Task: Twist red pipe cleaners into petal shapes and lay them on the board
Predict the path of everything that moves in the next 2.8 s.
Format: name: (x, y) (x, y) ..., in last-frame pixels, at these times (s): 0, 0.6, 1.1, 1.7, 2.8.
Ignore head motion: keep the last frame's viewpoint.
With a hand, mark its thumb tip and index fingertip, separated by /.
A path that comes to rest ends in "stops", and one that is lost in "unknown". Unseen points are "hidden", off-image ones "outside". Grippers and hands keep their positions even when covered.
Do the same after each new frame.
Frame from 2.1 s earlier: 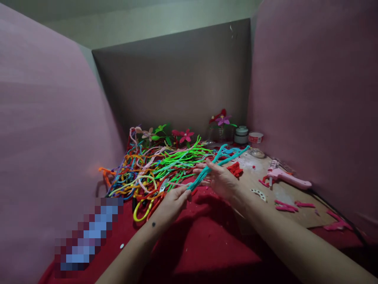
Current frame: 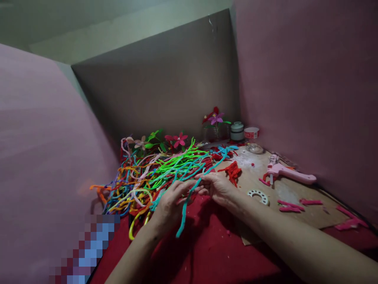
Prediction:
single teal pipe cleaner: (197, 184) (194, 183) (189, 180) (183, 188) (188, 187)
left hand: (187, 196)/(194, 183) (189, 171)/(188, 168) (188, 173)/(191, 176) (171, 168)/(175, 167) (190, 176)/(192, 181)
right hand: (200, 179)/(198, 177) (200, 179)/(196, 179) (193, 190)/(195, 200) (189, 196)/(194, 203) (195, 195)/(193, 197)

